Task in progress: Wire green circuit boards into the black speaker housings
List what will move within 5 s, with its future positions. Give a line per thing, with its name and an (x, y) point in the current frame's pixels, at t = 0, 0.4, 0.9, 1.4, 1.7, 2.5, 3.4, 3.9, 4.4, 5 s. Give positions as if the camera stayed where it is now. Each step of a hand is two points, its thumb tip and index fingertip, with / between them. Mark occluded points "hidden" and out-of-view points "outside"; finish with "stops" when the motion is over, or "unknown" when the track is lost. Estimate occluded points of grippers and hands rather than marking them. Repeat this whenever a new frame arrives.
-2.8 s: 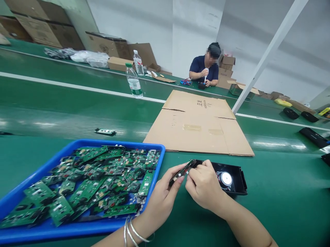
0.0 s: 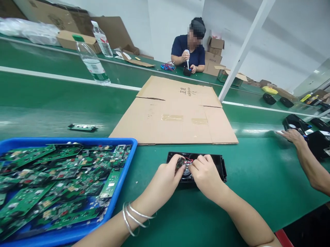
black speaker housing: (197, 170) (197, 170) (197, 170) (197, 170) (197, 170) (197, 170) (197, 170) (194, 173) (263, 167) (259, 169)
green circuit board: (180, 165) (183, 165) (186, 164) (178, 163) (179, 161) (185, 165) (188, 165) (182, 150) (273, 150) (273, 150)
green circuit board: (82, 128) (82, 128) (82, 128) (82, 128) (82, 128) (82, 128) (82, 128) (82, 128) (105, 125) (86, 115)
left hand: (184, 164)/(186, 164) (186, 165)/(189, 165) (185, 165)/(191, 165) (179, 164)/(180, 160) (182, 162)/(180, 157) (185, 166)/(186, 164) (190, 165)/(191, 165) (173, 148)/(172, 150) (115, 124)/(112, 122) (98, 119)/(88, 125)
right hand: (191, 166)/(192, 173) (192, 165)/(192, 172) (189, 166)/(189, 165) (194, 164)/(191, 160) (197, 167)/(193, 168) (192, 167)/(193, 176) (192, 167)/(190, 161) (207, 185)/(199, 159) (248, 150)/(252, 143) (184, 126)/(182, 124)

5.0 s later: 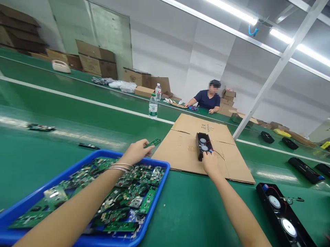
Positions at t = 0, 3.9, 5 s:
black speaker housing: (204, 146) (214, 193) (214, 193)
green circuit board: (153, 143) (182, 183) (188, 180)
left hand: (155, 146)/(149, 150) (189, 177)/(190, 187) (192, 186)/(190, 179)
right hand: (205, 158)/(203, 156) (191, 241)/(189, 246) (196, 186)/(192, 193)

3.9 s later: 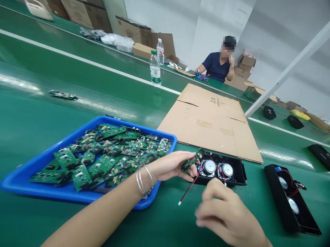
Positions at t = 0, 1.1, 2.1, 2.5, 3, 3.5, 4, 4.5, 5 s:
black speaker housing: (221, 169) (221, 169) (221, 169) (216, 173) (218, 179) stops
green circuit board: (191, 161) (194, 159) (200, 160) (195, 171) (197, 183) (204, 171) stops
left hand: (198, 154)/(199, 163) (201, 163)/(199, 156) (204, 164)/(205, 160) (201, 171)/(200, 158) (201, 187)/(203, 176) (207, 175)/(206, 163) (206, 176)/(208, 163) (205, 176)/(208, 164) (203, 173)/(209, 165)
right hand: (200, 219)/(197, 221) (205, 164)/(201, 170) (200, 162)/(199, 172) (228, 187)/(227, 187) (213, 198)/(210, 189) (212, 176)/(210, 175) (208, 178)/(207, 183) stops

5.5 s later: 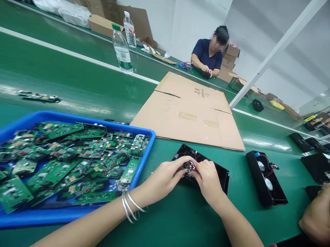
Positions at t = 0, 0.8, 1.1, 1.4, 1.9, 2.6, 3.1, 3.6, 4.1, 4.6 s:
green circuit board: (188, 166) (183, 162) (181, 161) (179, 162) (178, 163) (177, 162) (178, 165) (180, 168) stops
left hand: (186, 169)/(196, 162) (184, 166)/(188, 157) (185, 166)/(187, 159) (185, 167)/(187, 160) (186, 167)/(187, 161) (186, 165)/(183, 163) (188, 167)/(185, 157) (188, 170)/(188, 164) stops
right hand: (189, 169)/(192, 173) (191, 168)/(191, 159) (201, 171)/(195, 165) (202, 173)/(197, 171) (203, 170)/(199, 165) (202, 168)/(199, 165) (190, 175)/(189, 176) (193, 169)/(191, 172) (195, 168)/(192, 171) (196, 168)/(193, 171)

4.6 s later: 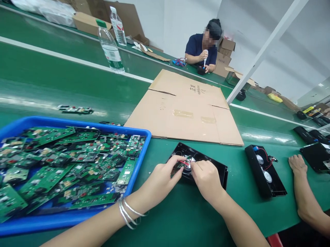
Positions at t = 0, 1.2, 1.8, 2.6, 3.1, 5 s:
black speaker housing: (199, 166) (199, 166) (192, 168) (251, 171) (274, 173) (274, 173)
green circuit board: (180, 165) (180, 167) (169, 168) (274, 158) stops
left hand: (183, 168)/(186, 163) (186, 169)/(187, 167) (185, 174)/(182, 170) (125, 124)/(124, 122) unknown
right hand: (194, 165)/(190, 168) (192, 167)/(190, 163) (203, 196)/(205, 160) unknown

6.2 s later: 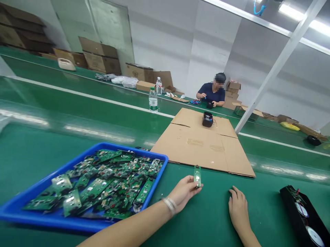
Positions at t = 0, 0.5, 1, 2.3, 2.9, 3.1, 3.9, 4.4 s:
green circuit board: (197, 176) (190, 159) (197, 158) (200, 161) (196, 158) (196, 158) (190, 151) hidden
black speaker housing: (208, 119) (208, 119) (208, 119) (208, 119) (206, 118) (206, 118) (209, 149) (212, 156)
left hand: (201, 181)/(196, 182) (195, 158)/(195, 158) (200, 165)/(201, 166) (201, 172)/(206, 172) (199, 168)/(202, 168) (198, 167)/(202, 167) (194, 157)/(196, 158) (113, 177)/(135, 168)
right hand: (231, 197)/(228, 192) (227, 181)/(228, 181) (214, 141)/(216, 139) (213, 134)/(216, 126) (209, 133)/(212, 131) (208, 134)/(209, 132) (215, 161)/(210, 153) (213, 164)/(213, 164)

